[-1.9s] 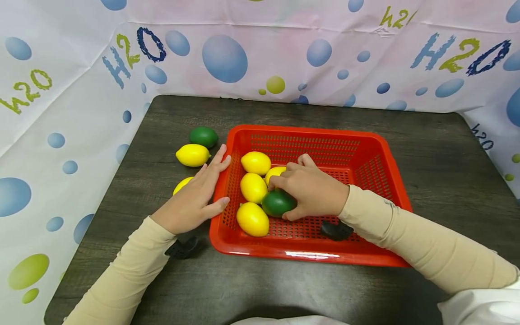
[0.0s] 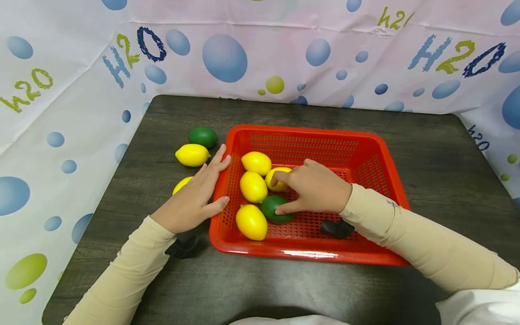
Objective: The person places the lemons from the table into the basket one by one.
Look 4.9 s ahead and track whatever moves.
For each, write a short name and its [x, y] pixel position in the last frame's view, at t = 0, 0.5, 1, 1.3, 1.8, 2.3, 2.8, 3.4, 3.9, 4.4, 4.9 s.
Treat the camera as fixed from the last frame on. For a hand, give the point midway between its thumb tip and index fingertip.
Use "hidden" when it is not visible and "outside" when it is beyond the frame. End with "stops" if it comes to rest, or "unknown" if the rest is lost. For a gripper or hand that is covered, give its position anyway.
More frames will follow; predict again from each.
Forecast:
yellow lemon: [184, 188] [184, 188] [184, 188] [184, 188] [184, 188] [184, 188] [184, 188] [184, 188] [189, 191] [194, 190] [191, 182]
right hand: [276, 202] [298, 178] [326, 169] [346, 166] [383, 162] [392, 188] stops

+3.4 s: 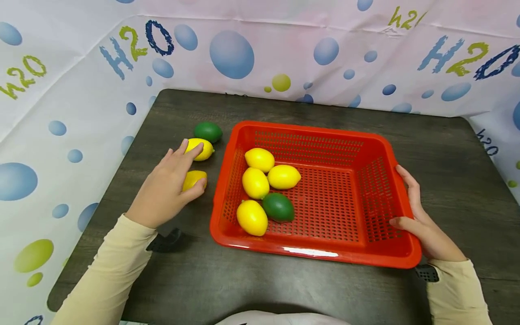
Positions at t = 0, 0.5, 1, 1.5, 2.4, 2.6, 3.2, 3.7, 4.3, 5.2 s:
yellow lemon: [193, 182] [193, 185] [198, 184] [194, 177] [238, 142] [250, 142] [285, 144] [292, 144] [300, 154] [312, 163]
left hand: [203, 163] [196, 185] [199, 185] [197, 177] [241, 142] [253, 143] [285, 145] [291, 145] [299, 155] [310, 166]

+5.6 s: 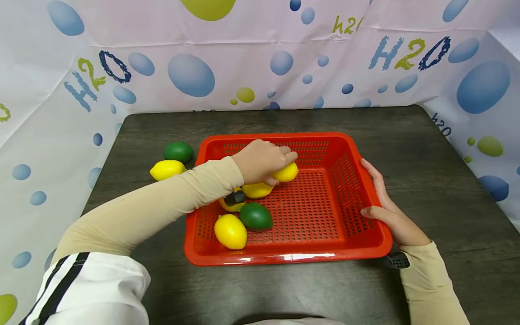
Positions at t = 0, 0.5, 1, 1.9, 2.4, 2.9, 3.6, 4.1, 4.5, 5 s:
yellow lemon: [284, 172] [288, 171] [294, 174] stops
left hand: [284, 173] [288, 171] [288, 169] [295, 175] [292, 171] [286, 169] [264, 161] [246, 149] [225, 146] [200, 150]

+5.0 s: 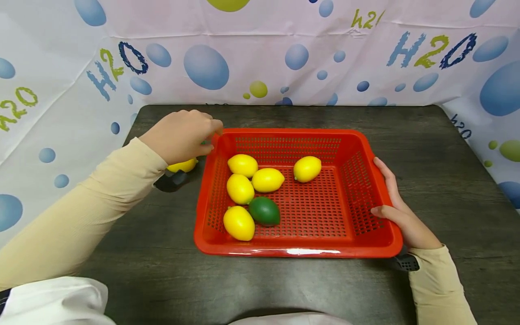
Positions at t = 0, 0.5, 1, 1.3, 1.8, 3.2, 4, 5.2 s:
yellow lemon: [182, 163] [182, 163] [182, 163] [182, 163] [182, 164] [175, 167] [180, 155] [198, 136]
left hand: [213, 143] [195, 152] [188, 154] [186, 158] [183, 167] [173, 170] [176, 157] [192, 137]

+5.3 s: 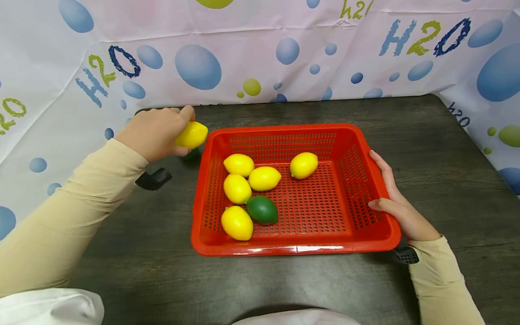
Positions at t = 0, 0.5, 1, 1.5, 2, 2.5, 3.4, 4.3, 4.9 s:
yellow lemon: [190, 135] [203, 135] [226, 141] [239, 146] [252, 150] [263, 153] [286, 153] [303, 161] [315, 165]
left hand: [187, 138] [201, 137] [223, 144] [235, 149] [248, 153] [261, 154] [283, 154] [300, 159] [314, 162]

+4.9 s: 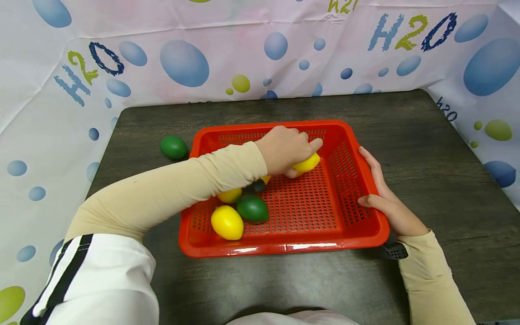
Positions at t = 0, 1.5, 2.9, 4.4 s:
yellow lemon: [305, 162] [318, 172] [321, 178] [320, 182]
left hand: [304, 158] [317, 171] [320, 176] [317, 175]

